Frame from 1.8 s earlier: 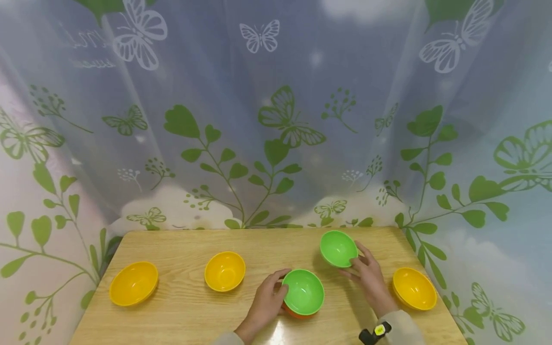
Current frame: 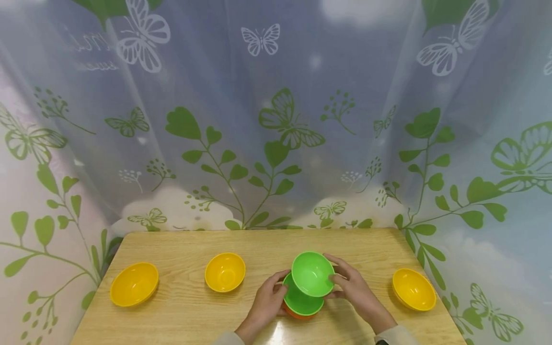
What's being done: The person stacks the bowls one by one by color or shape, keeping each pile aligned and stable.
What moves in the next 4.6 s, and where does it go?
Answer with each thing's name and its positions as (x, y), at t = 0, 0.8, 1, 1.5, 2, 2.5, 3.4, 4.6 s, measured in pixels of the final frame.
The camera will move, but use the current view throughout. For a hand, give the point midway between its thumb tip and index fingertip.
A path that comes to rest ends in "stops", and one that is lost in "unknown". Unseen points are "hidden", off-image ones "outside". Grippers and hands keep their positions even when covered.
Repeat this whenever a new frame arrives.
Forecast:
green plastic bowl: (313, 274) (308, 284) (308, 285) (307, 288) stops
right hand: (324, 260) (318, 265) (318, 266) (317, 269) (315, 271) (315, 272) (332, 270) (375, 259)

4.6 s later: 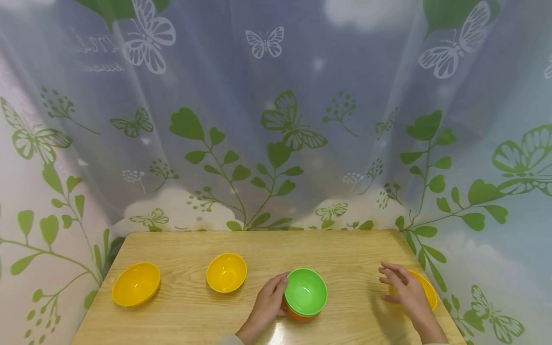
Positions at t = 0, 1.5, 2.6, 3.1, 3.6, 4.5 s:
yellow plastic bowl: (423, 288) (423, 288) (423, 288) (423, 288) (415, 291) (411, 288)
right hand: (377, 261) (426, 266) (434, 279) (430, 284) (424, 286) (421, 287)

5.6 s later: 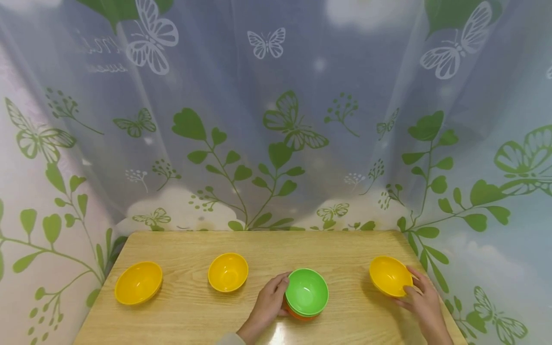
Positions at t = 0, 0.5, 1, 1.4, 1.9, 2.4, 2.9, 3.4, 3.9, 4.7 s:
yellow plastic bowl: (391, 276) (381, 272) (372, 268) (364, 267) (352, 269) (340, 271) (328, 274) (319, 277) (314, 282) (308, 288)
right hand: (400, 271) (390, 265) (382, 261) (374, 259) (361, 258) (350, 257) (338, 259) (329, 260) (323, 264) (319, 270)

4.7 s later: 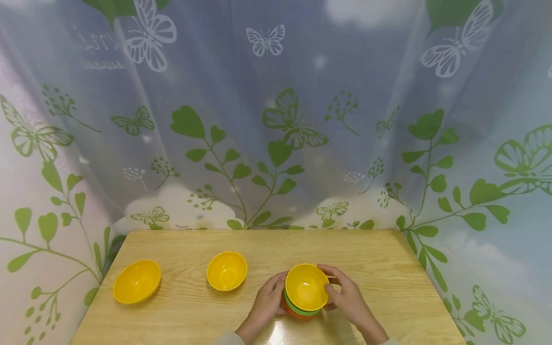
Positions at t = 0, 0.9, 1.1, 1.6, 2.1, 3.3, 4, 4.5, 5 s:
left hand: (288, 267) (287, 268) (287, 268) (287, 268) (280, 266) (233, 246) (214, 246) (212, 251) (214, 254)

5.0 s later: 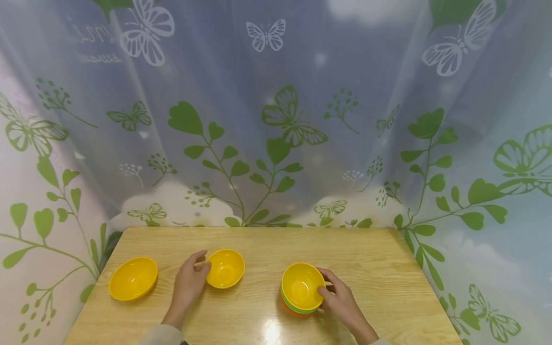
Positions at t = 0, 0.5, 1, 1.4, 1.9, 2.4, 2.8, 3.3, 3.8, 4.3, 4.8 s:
yellow plastic bowl: (225, 268) (225, 268) (225, 269) (227, 267) (236, 266) (247, 264) (255, 263) (265, 264) (276, 265) (288, 271) (298, 278)
left hand: (212, 252) (214, 255) (213, 256) (215, 256) (224, 253) (235, 250) (243, 249) (253, 248) (263, 248) (274, 251) (284, 257)

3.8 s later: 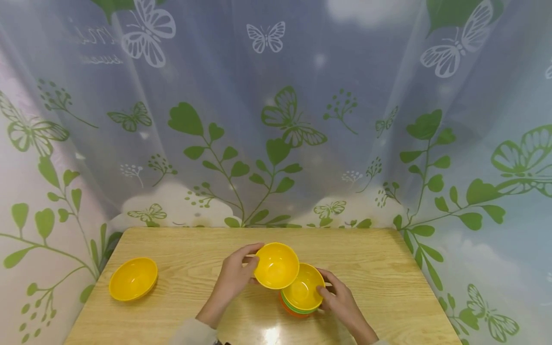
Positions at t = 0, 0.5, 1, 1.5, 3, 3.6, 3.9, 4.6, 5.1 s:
yellow plastic bowl: (276, 265) (288, 271) (298, 278) (302, 281) stops
left hand: (263, 248) (274, 251) (283, 257) (287, 259) (289, 265) (289, 264) (288, 263) (251, 255) (223, 250)

